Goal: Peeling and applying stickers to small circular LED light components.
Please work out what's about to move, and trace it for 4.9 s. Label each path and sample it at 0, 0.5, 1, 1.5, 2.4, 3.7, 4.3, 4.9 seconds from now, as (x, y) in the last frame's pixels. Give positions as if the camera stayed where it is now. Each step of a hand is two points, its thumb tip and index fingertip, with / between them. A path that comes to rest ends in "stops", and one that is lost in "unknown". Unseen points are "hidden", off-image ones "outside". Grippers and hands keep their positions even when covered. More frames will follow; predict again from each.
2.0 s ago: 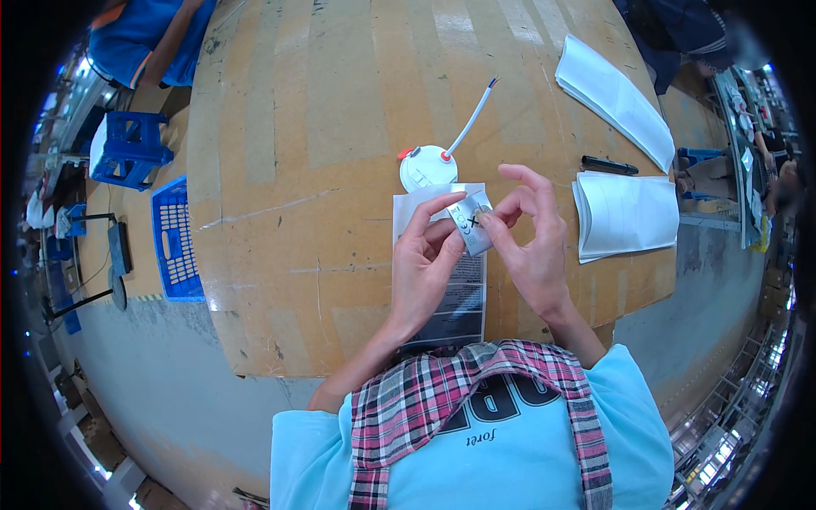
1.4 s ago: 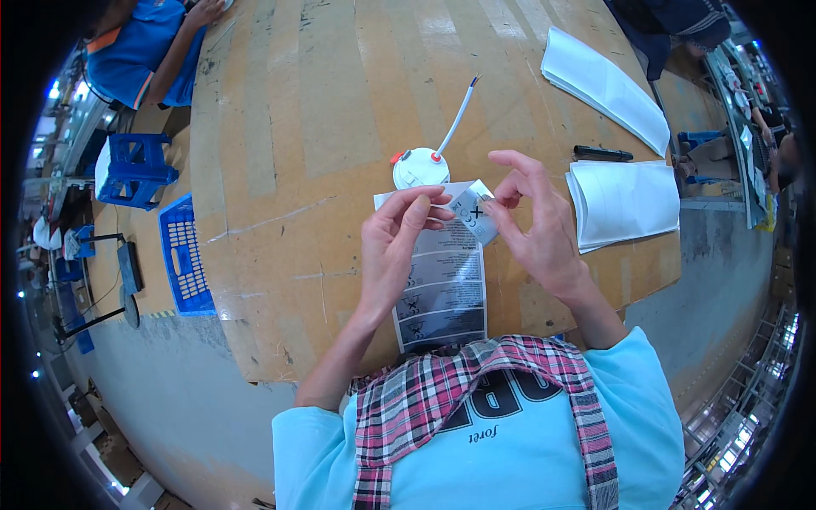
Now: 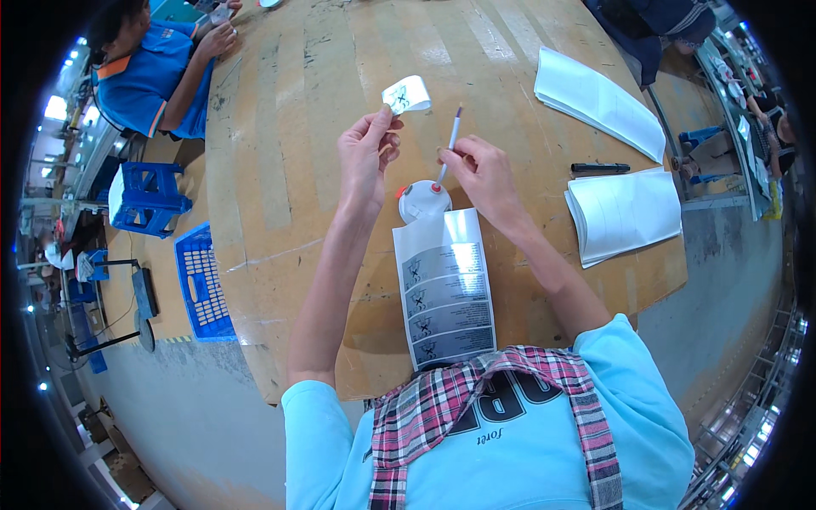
silver printed sticker: (407, 96) (412, 90) (414, 110) (414, 119) (418, 148) (411, 157) (417, 155) (414, 151)
left hand: (385, 110)/(397, 118) (390, 100)/(400, 111) (395, 118)/(402, 129) (394, 127)/(400, 138) (399, 154)/(405, 161) (392, 165)/(398, 174) (394, 144)/(405, 149) (395, 143)/(404, 149)
right hand: (444, 156)/(450, 159) (424, 164)/(428, 163) (421, 170)/(425, 169) (425, 175)/(428, 173) (425, 190)/(429, 184) (429, 181)/(432, 178) (429, 183)/(434, 179) (446, 142)/(442, 141)

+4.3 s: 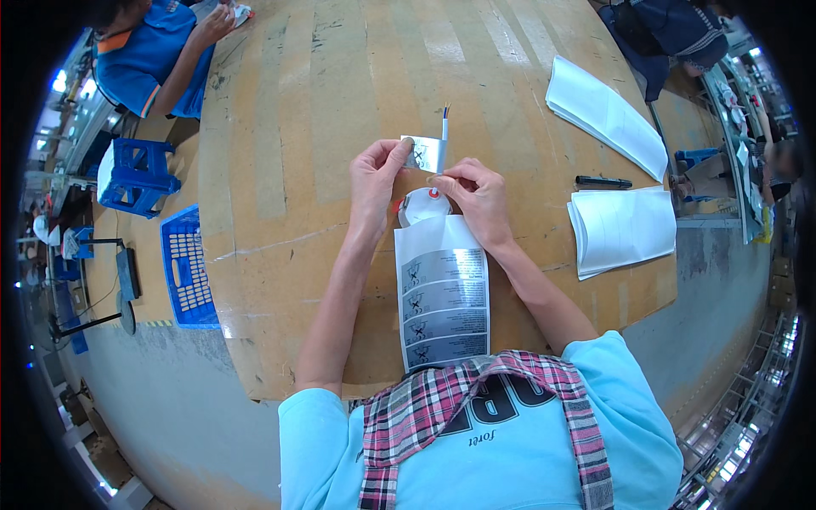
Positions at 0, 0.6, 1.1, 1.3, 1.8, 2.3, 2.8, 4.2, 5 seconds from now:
white round LED light with cable: (426, 208) (429, 207) (427, 207) (426, 207) (428, 207) (434, 206) (436, 206) (439, 206) (443, 207)
left hand: (402, 140)/(411, 146) (402, 139)/(410, 146) (401, 140)/(408, 148) (400, 140)/(408, 147) (402, 141)/(406, 145) (413, 143)/(416, 148) (412, 147)/(413, 155) (402, 146)/(409, 152) (426, 145)/(429, 139)
right hand: (434, 183)/(439, 179) (457, 143)/(450, 142) (454, 127)/(416, 125) (457, 129)/(423, 126) (447, 152)/(427, 127) (451, 152)/(432, 126) (449, 158)/(433, 128) (447, 151)/(437, 127) (454, 150)/(435, 127)

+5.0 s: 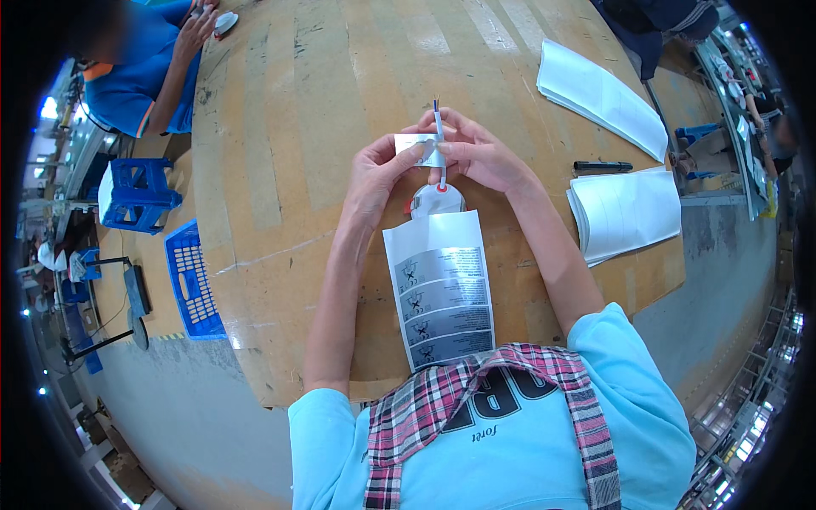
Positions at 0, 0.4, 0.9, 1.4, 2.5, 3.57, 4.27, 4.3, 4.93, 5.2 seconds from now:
silver printed sticker: (417, 150) (414, 149) (415, 146) (419, 149) (439, 119) (451, 108) (437, 120) (436, 121) (430, 123) (409, 109)
white round LED light with cable: (437, 204) (437, 204) (436, 204) (437, 204) (439, 180) (447, 171) (451, 175) (450, 176) (451, 177) (441, 172)
left hand: (414, 142)/(418, 136) (422, 145)/(419, 138) (429, 146)/(421, 133) (407, 137)/(417, 138) (457, 207)/(441, 156) (464, 194)/(442, 144) (470, 187)/(439, 148) (464, 177)/(434, 144) (456, 189)/(432, 141) (455, 206)/(436, 148)
right hand: (443, 145)/(423, 123) (436, 132)/(425, 120) (432, 130)/(428, 126) (428, 148)/(442, 146) (453, 121)/(464, 126) (458, 119)/(460, 116) (464, 108)/(461, 112) (462, 109)/(460, 113) (476, 92)/(455, 94) (484, 91)/(460, 88)

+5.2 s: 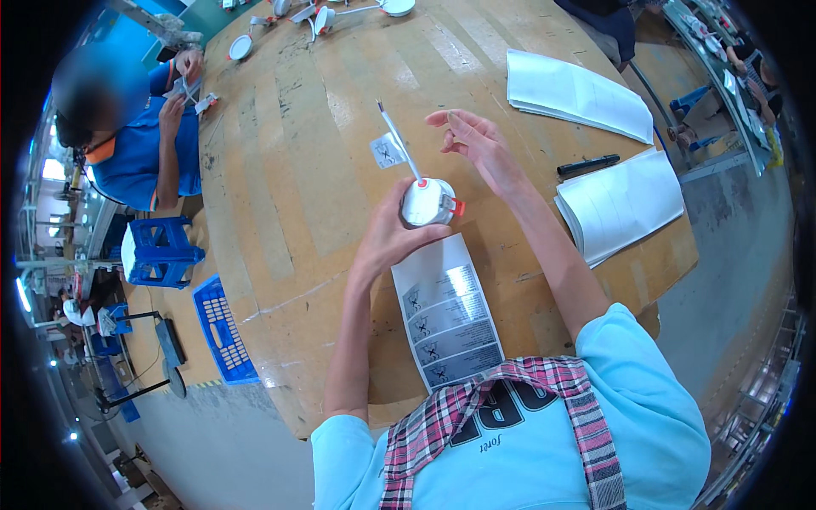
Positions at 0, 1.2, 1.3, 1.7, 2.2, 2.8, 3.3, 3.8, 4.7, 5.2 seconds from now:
silver printed sticker: (388, 150) (401, 144) (408, 143) (414, 143) (415, 155) (423, 147) (426, 143) (420, 149) hidden hidden
left hand: (445, 234)/(421, 181) (447, 233)/(420, 182) (446, 231)/(420, 183) (422, 174)/(395, 147) (401, 152)/(406, 147) (395, 151)/(400, 144) (408, 151)/(406, 144) (438, 199)/(417, 176) (357, 47)/(356, 51) (457, 120)/(456, 114)
right hand: (451, 120)/(430, 121) (433, 135)/(428, 135) (429, 142)/(428, 139) (433, 141)/(430, 141) (432, 150)/(433, 151) (438, 143)/(437, 146) (439, 140)/(433, 142) (437, 143)/(435, 145) (459, 127)/(448, 132) (430, 131)/(418, 130)

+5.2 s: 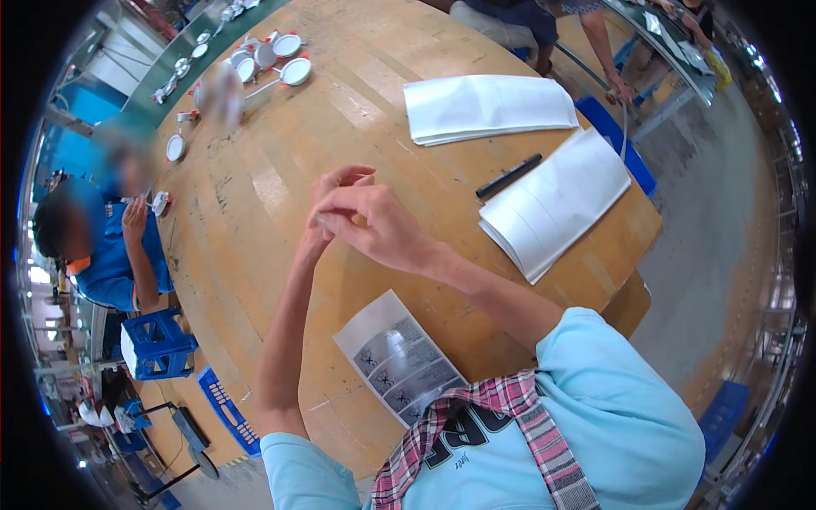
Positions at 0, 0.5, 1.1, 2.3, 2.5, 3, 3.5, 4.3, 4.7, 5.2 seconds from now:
white round LED light with cable: (296, 71) (296, 71) (294, 77) (340, 290) (343, 295) (346, 294) (354, 295) (355, 295) (370, 297) (355, 292)
left hand: (369, 184)/(370, 176) (314, 146)/(313, 139) (318, 86)/(308, 69) (353, 285)/(337, 267) (349, 288)/(343, 270) (350, 288)/(347, 274) (375, 293)/(352, 273) (383, 297)/(356, 277) (387, 296)/(359, 278) (381, 288)/(351, 272)
right hand: (330, 218)/(322, 218) (348, 233)/(346, 234) (342, 241)/(343, 239) (351, 251)/(348, 237) (331, 225)/(321, 233) (314, 206)/(306, 224) (323, 206)/(317, 220) (320, 195)/(319, 219) (358, 130)/(344, 150) (319, 217)/(309, 238)

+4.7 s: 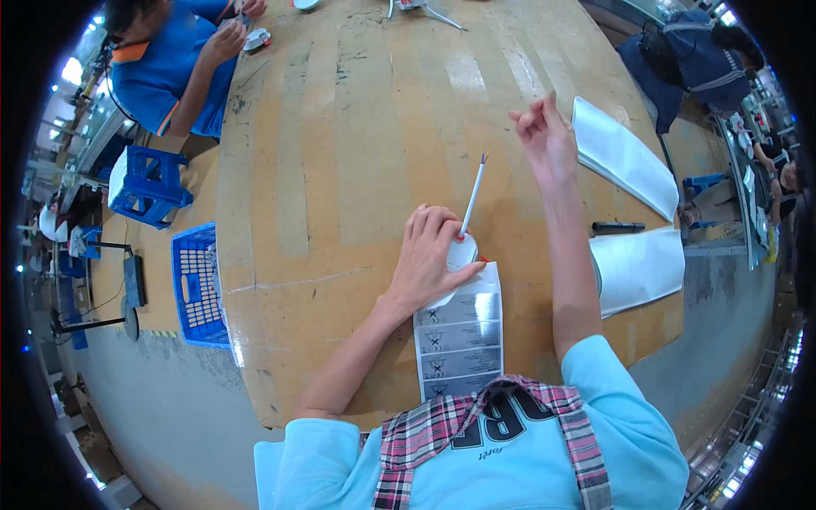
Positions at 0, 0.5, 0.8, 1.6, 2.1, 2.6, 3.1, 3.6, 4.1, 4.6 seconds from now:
white round LED light with cable: (458, 252) (451, 239) (455, 235) (451, 232) (449, 226) stops
sheet of silver stickers: (459, 334) (459, 334) (459, 334) (459, 334) (459, 334) (460, 341) (461, 343) (456, 347) stops
left hand: (475, 260)/(459, 229) (473, 250)/(451, 218) (475, 248)/(453, 216) (472, 249)/(452, 210) (407, 269)/(400, 244) (416, 295)/(423, 296) (416, 295)/(417, 277) (416, 296)/(419, 275) (419, 301)/(414, 265) (421, 300)/(414, 265)
right hand: (547, 102)/(524, 109) (470, 149)/(444, 161) (474, 142)/(468, 151) (470, 137)/(458, 145) (528, 180)/(522, 165) (458, 315)/(455, 303) (490, 299)/(486, 264) (460, 321)/(458, 308) (443, 321)/(451, 308) (444, 323)/(453, 309)

